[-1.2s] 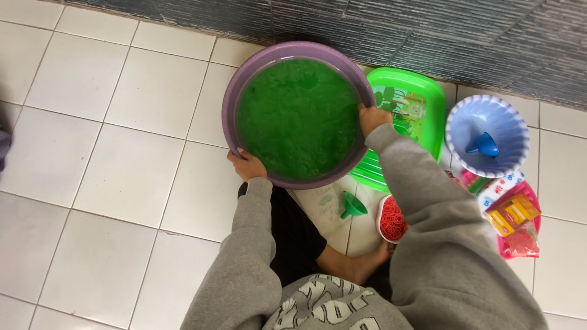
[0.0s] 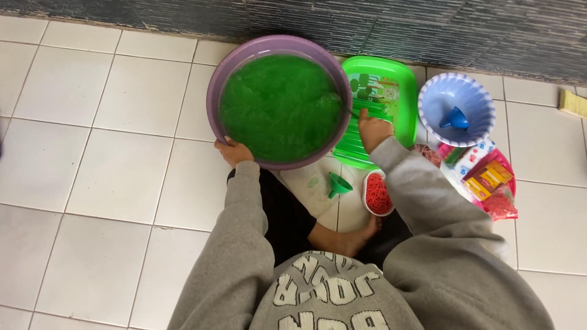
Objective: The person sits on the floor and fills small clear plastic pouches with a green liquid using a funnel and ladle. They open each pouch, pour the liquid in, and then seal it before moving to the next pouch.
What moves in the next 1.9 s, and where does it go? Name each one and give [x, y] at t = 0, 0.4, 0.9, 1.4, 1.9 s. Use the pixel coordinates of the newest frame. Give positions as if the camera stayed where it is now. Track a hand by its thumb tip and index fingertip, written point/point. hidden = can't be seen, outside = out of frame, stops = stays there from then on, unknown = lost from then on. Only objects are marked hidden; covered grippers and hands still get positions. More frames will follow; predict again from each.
metal ladle: [347, 110] [350, 108] [339, 135] [345, 144] [352, 164]
left hand: [227, 138]/[216, 139] [231, 135]/[219, 134] [234, 134]/[223, 135] [237, 135]/[224, 134] [239, 151]/[224, 148]
right hand: [361, 125]/[366, 113] [368, 134]/[372, 129] [352, 166]/[357, 163] [350, 181]/[352, 182] [352, 201]/[345, 205]

